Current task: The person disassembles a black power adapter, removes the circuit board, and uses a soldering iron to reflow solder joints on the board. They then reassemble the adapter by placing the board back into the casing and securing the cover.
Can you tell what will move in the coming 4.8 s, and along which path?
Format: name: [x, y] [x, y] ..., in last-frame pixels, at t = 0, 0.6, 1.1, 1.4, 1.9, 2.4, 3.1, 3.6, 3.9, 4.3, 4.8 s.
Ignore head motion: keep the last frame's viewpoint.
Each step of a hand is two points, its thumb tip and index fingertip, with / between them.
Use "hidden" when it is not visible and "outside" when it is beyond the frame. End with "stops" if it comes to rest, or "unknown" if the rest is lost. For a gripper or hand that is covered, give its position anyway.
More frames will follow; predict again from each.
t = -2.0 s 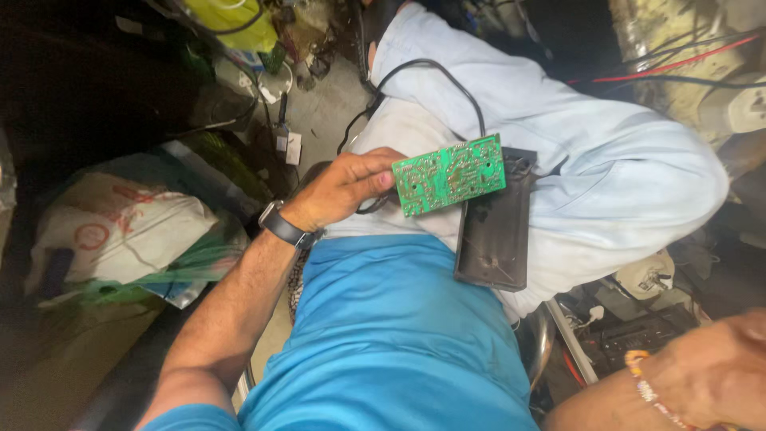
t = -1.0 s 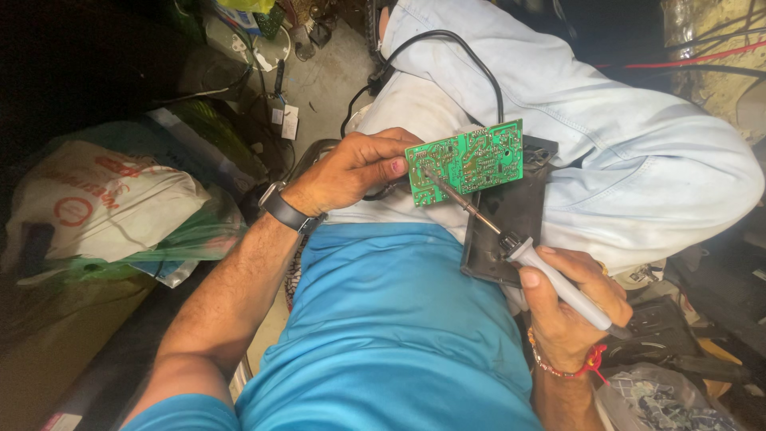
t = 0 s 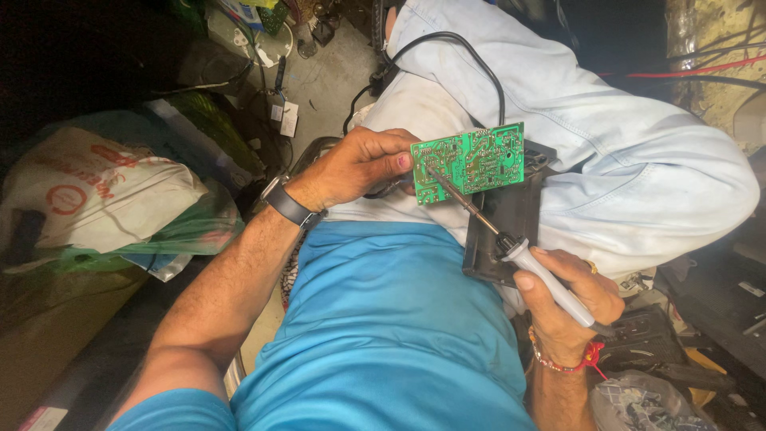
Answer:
green circuit board with black cord: [468, 163] [463, 166] [463, 164] [466, 163] [482, 173] stops
left hand: [412, 160]/[432, 165] [410, 166]/[427, 167] [408, 165]/[427, 164] [409, 167]/[435, 162] [424, 163]/[450, 165] [423, 159]/[453, 160] [423, 169]/[445, 163] [424, 167]/[443, 164] [419, 168]/[437, 162] [421, 166]/[440, 160] [423, 170]/[445, 163]
right hand: [520, 272]/[539, 250] [526, 274]/[545, 254] [519, 272]/[536, 249] [531, 272]/[543, 250] [547, 286]/[549, 260] [554, 282]/[547, 260] [521, 283]/[539, 260] [526, 281]/[540, 263] [520, 279]/[537, 262] [534, 281]/[545, 260] [525, 283]/[540, 261]

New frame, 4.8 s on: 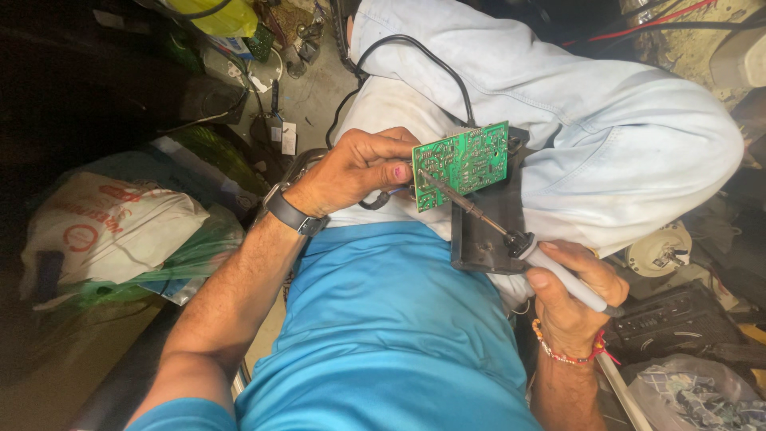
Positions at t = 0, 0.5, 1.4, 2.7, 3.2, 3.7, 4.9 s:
soldering iron with grey handle: [519, 244] [524, 248] [577, 231] [612, 210] [555, 267] [530, 259] [531, 253]
left hand: [408, 172]/[431, 162] [416, 162]/[440, 154] [367, 130]/[368, 82] unknown
right hand: [532, 273]/[549, 249] [527, 274]/[552, 253] [611, 273]/[610, 240] [651, 248]/[656, 223] [579, 296]/[597, 265] [544, 280]/[561, 260] [555, 277]/[559, 256]

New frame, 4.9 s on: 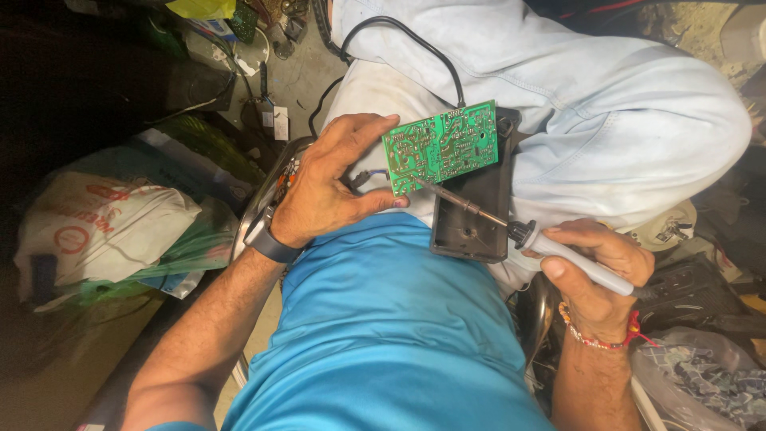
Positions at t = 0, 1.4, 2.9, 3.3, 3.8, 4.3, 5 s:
soldering iron with grey handle: [523, 235] [513, 246] [531, 222] [529, 227] [533, 223] [539, 222] [534, 226]
right hand: [547, 259]/[552, 237] [526, 277]/[541, 258] [569, 246]/[565, 225] [560, 254]/[563, 230] [563, 246]/[566, 227] stops

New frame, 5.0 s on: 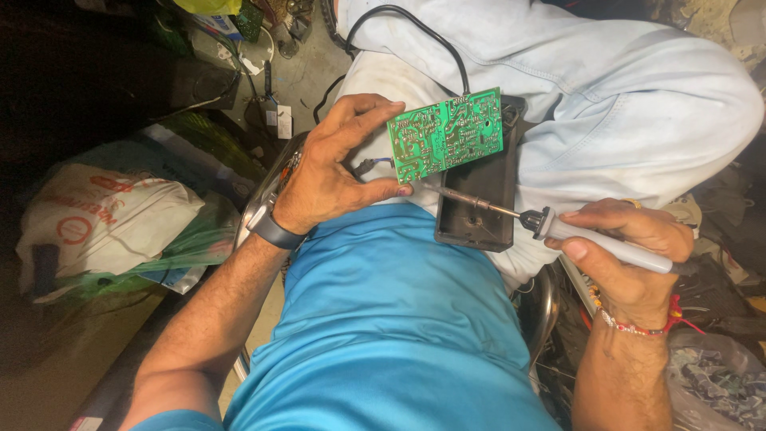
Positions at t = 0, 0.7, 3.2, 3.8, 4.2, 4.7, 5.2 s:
green circuit board with black cord: [446, 135] [447, 135] [422, 124] stops
soldering iron with grey handle: [537, 221] [537, 218] [657, 208] outside outside hidden hidden
small black cylindrical capacitor: hidden hidden hidden hidden outside [602, 168] [584, 145]
left hand: [407, 196]/[402, 108] [407, 196]/[403, 106] outside unknown
right hand: [569, 242]/[573, 223] [563, 239]/[574, 215] [701, 240]/[684, 221] outside outside [622, 182]/[587, 139] [582, 166]/[594, 137]

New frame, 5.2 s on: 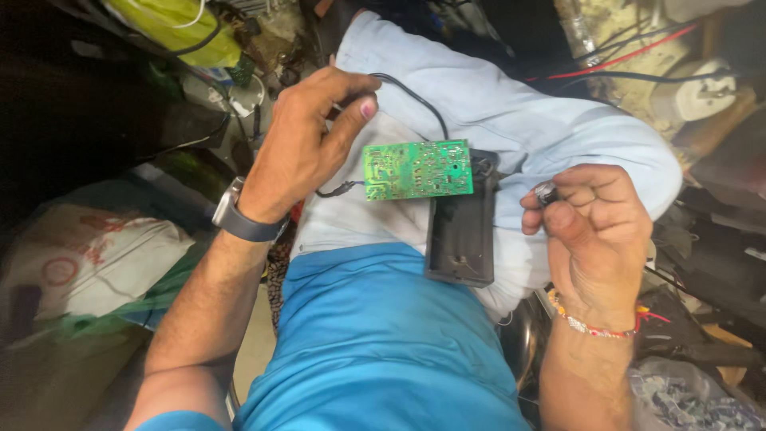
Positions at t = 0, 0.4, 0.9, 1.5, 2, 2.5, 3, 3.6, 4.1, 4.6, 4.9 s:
green circuit board with black cord: [418, 170] [418, 170] [413, 168] [504, 212] [510, 221] [516, 222] [518, 223] [508, 218] stops
small black cylindrical capacitor: [546, 194] [389, 162] [325, 139] [485, 226] [505, 231] [515, 236] [521, 237] [513, 230] stops
left hand: [385, 114]/[384, 81] [384, 185]/[390, 143] [330, 152]/[330, 127] [474, 243]/[491, 210] [496, 242]/[513, 221] [502, 245]/[519, 222] [506, 246]/[520, 229] [511, 236]/[512, 223] stops
right hand: [545, 211]/[553, 188] [402, 164]/[413, 140] [378, 209]/[369, 132] [475, 249]/[541, 206] [483, 264]/[549, 226] [486, 265]/[551, 227] [483, 261]/[551, 223] [478, 253]/[544, 217] [477, 252]/[540, 216] stops

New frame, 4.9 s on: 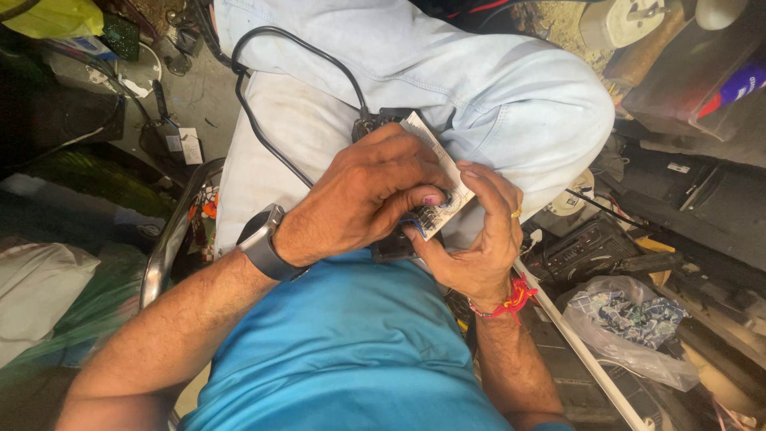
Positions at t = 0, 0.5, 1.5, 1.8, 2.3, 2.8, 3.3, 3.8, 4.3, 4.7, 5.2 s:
green circuit board with black cord: [437, 178] [435, 175] [433, 173] [431, 174] [432, 171] [421, 163] [410, 155] [413, 161] [401, 182] stops
small black cylindrical capacitor: [442, 196] [445, 193] [447, 191] hidden hidden hidden hidden [417, 177] [418, 169] [418, 175] [414, 178]
left hand: [437, 201]/[440, 188] [437, 203]/[448, 177] [438, 206]/[453, 174] [417, 212]/[448, 180] [417, 216]/[449, 181] [405, 199]/[430, 173] [404, 183]/[420, 146] [408, 188]/[411, 156] [407, 173]/[419, 155] [408, 181]/[417, 165] [406, 181]/[415, 165]
right hand: [413, 220]/[467, 172] [415, 219]/[468, 169] [424, 216]/[468, 167] [421, 217]/[465, 165] [420, 218]/[463, 162] [407, 211]/[465, 152] [402, 202]/[448, 139] [394, 210]/[455, 150] [412, 214]/[450, 166] [423, 193]/[445, 173] [421, 192]/[440, 182]

